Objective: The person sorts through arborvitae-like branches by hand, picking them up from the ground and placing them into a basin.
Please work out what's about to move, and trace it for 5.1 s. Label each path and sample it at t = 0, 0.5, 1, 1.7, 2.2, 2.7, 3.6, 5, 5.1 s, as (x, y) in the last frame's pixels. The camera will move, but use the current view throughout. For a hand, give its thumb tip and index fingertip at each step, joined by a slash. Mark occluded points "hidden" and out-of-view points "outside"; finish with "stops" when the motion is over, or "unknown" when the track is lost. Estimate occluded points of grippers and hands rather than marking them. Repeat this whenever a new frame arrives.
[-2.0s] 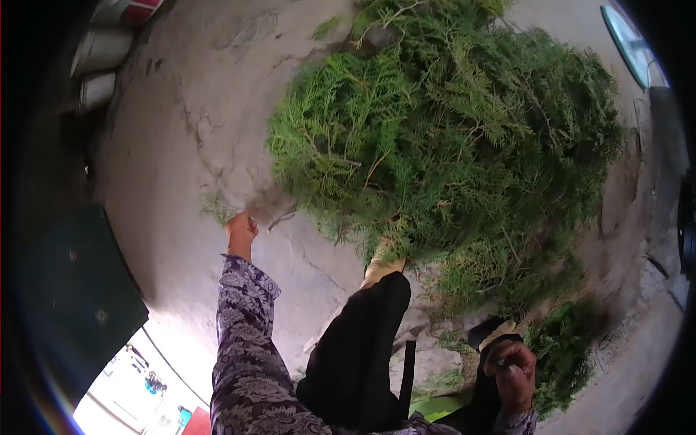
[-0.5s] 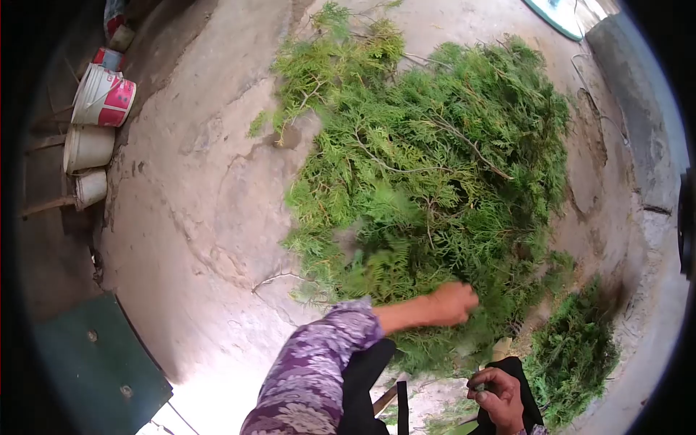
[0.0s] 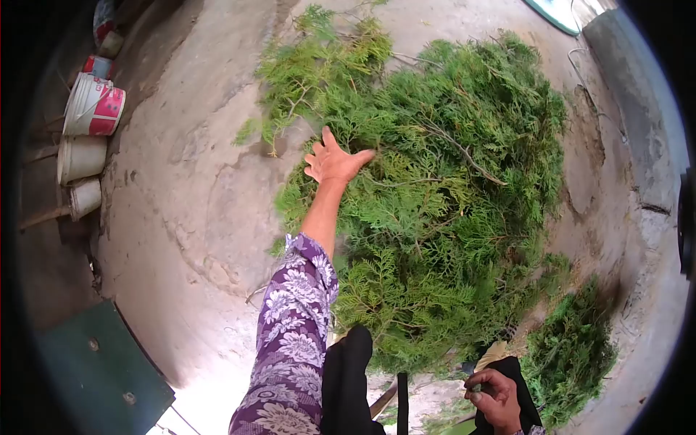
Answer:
arborvitae branch with thin bare stem: (297, 256) (297, 256) (297, 256) (297, 256) (297, 256) (297, 256) (287, 264) outside (563, 363)
yellow-green arborvitae branch: (302, 82) (373, 151) (394, 139) (363, 163) (436, 257) (430, 269) (430, 269) hidden hidden
handful of small green cones: (475, 388) (476, 376) (480, 370) (493, 357) (467, 375) (447, 392) (490, 415) hidden hidden
large heap of arborvitae branches: (435, 196) (460, 208) (471, 202) (471, 202) (475, 223) (470, 219) stops
left hand: (368, 155)/(323, 133) (424, 252)/(427, 247) (450, 219)/(447, 175) (363, 110)/(345, 81) (417, 235)/(399, 233) (358, 257)/(342, 229) (284, 291)/(274, 278) outside outside/(537, 398)
right hand: (474, 393)/(472, 384) (474, 382)/(473, 372) (477, 374)/(475, 368) (488, 361)/(484, 357) (461, 380)/(461, 374) (440, 397)/(444, 388) (485, 421)/(480, 410) outside outside

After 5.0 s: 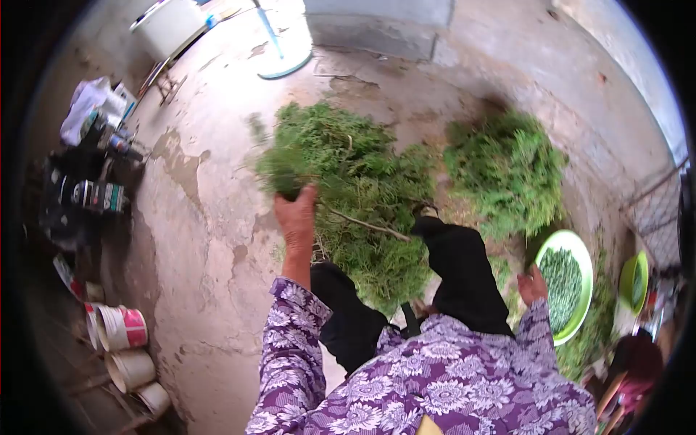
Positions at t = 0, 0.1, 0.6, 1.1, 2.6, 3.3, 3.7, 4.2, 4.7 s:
arborvitae branch with thin bare stem: (288, 174) (309, 169) (333, 216) hidden hidden hidden hidden hidden hidden
large heap of arborvitae branches: (359, 196) (359, 196) (359, 196) (359, 196) (336, 204) (337, 202) (344, 200) (341, 195) (349, 206)
left hand: (311, 183)/(298, 176) (330, 186)/(315, 182) (310, 198)/(294, 196) (316, 214)/(301, 203) (314, 219)/(310, 210) (312, 215)/(309, 210) (310, 215)/(306, 207) (307, 212)/(301, 207) (312, 218)/(307, 210)
right hand: (536, 263)/(526, 269) (531, 257)/(526, 263) (415, 160)/(422, 154) (321, 135)/(320, 112) (284, 140)/(283, 124) (281, 147)/(284, 144) (328, 116)/(337, 114) (331, 118)/(342, 111) (365, 143)/(363, 138)

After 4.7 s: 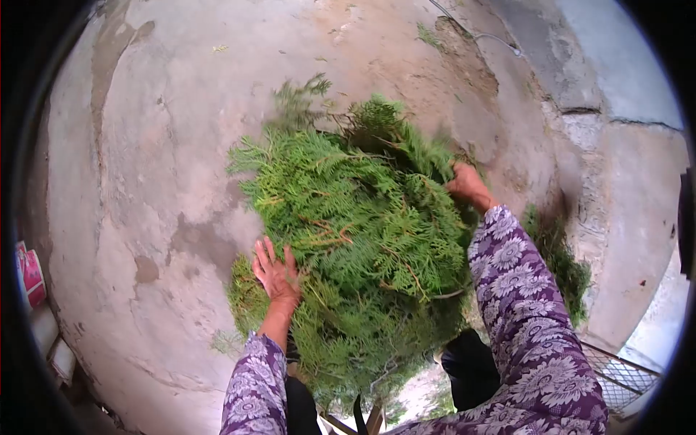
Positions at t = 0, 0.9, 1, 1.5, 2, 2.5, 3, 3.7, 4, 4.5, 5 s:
large heap of arborvitae branches: (353, 250) (390, 272) stops
bunch of dark green arborvitae sprigs: hidden (451, 363) (472, 375) (524, 396) (492, 400) (489, 403) (473, 367) outside outside outside outside
forked woody arborvitae branch: hidden hidden hidden hidden hidden hidden hidden (386, 356) (386, 356) (380, 340) (396, 355)
left hand: (290, 263)/(285, 245) (445, 389)/(434, 360) (479, 403)/(470, 375) (522, 414)/(517, 397) (483, 415)/(480, 401) (481, 419)/(474, 408) (478, 369)/(473, 359) outside unknown
right hand: (447, 184)/(444, 166) (446, 377)/(450, 355) (459, 383)/(461, 363) (496, 407)/(496, 387) (490, 409)/(485, 377) (463, 421)/(470, 405) (469, 424)/(482, 398) (421, 387)/(433, 361) (422, 352)/(442, 319) (390, 340)/(422, 307) (415, 348)/(429, 326)

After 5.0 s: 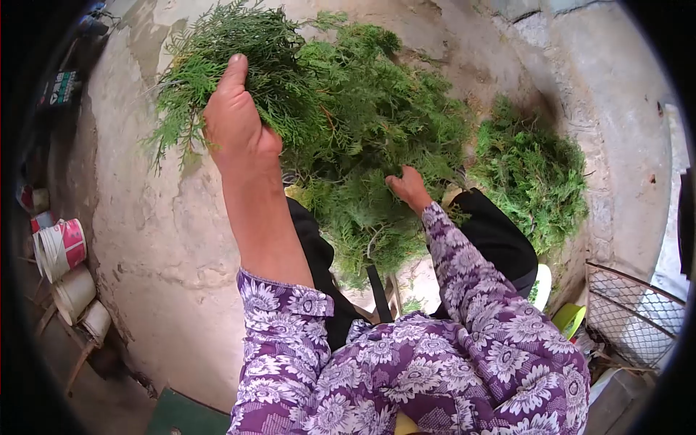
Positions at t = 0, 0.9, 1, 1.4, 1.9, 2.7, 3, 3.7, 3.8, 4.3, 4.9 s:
bunch of dark green arborvitae sprigs: (239, 82) (223, 67) (207, 80) (271, 70) (429, 60) (405, 39) (341, 20) (386, 65) (387, 69) (371, 66) (340, 64)
forked woody arborvitae branch: (375, 190) (427, 158) (423, 146) (470, 94) (462, 114) (471, 102) (444, 87) (456, 37) (464, 44) (484, 78) (498, 65)
left hand: (238, 54)/(246, 49) (232, 55)/(242, 50) (213, 64)/(226, 55) (281, 61)/(286, 64) (425, 82)/(411, 77) (413, 97)/(420, 100) (360, 80)/(366, 73) (386, 98)/(375, 70) (388, 102)/(378, 82) (344, 74)/(336, 65) (329, 95)/(322, 75)
right hand: (387, 177)/(401, 165) (508, 141)/(499, 134) (505, 134)/(496, 128) (534, 122)/(529, 114) (475, 128)/(460, 115) (423, 167)/(425, 134) (420, 173)/(415, 132) (463, 110)/(468, 85) (457, 115)/(457, 86) (475, 118)/(470, 103) (491, 116)/(492, 100)

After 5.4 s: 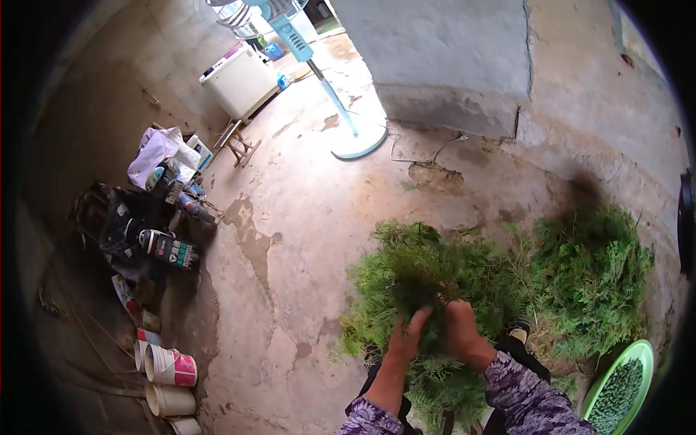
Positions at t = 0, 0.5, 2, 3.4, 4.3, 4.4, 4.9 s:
bunch of dark green arborvitae sprigs: (413, 285) (398, 284) (410, 298) (399, 295) (419, 269) (422, 277) (418, 291)
left hand: (419, 311)/(416, 301) (418, 307)/(411, 299) (407, 329)/(411, 309) (415, 327)/(421, 319) (375, 300)/(379, 295) (381, 302)/(392, 298) (424, 322)/(406, 291)
right hand: (433, 320)/(432, 308) (424, 339)/(428, 326) (495, 273)/(476, 274) (418, 352)/(421, 320) (451, 309)/(448, 298) (449, 320)/(442, 307) (432, 323)/(429, 300)

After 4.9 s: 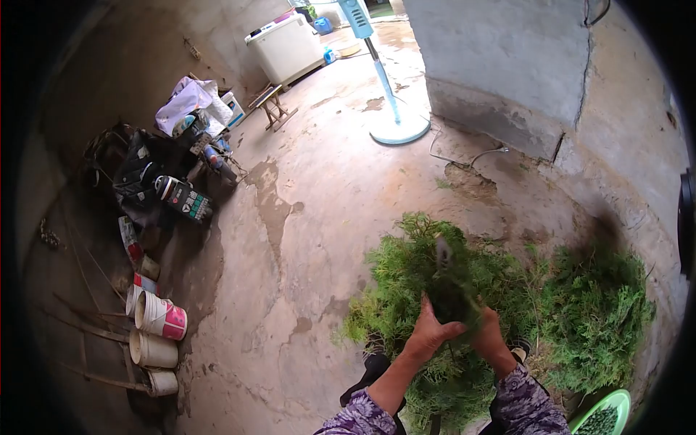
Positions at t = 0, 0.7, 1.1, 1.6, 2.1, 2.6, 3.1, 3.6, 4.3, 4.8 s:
bunch of dark green arborvitae sprigs: (451, 288) (428, 287) (412, 282) (424, 277) (426, 277) (447, 283) (591, 253) (620, 274) (588, 277) (588, 277)
left hand: (458, 321)/(439, 286) (433, 307)/(437, 300) (435, 335)/(438, 308) (438, 333)/(443, 305) (427, 300)/(440, 296) (351, 286)/(365, 277) (445, 294)/(433, 278) (478, 309)/(468, 292) (467, 318)/(457, 311) (465, 326)/(453, 321)
right hand: (456, 324)/(458, 300) (450, 338)/(458, 296) (422, 345)/(432, 310) (430, 342)/(438, 303) (438, 330)/(448, 291) (465, 331)/(469, 292) (581, 292)/(597, 260) (611, 293)/(625, 280) (591, 278)/(604, 257) (524, 311)/(536, 296)

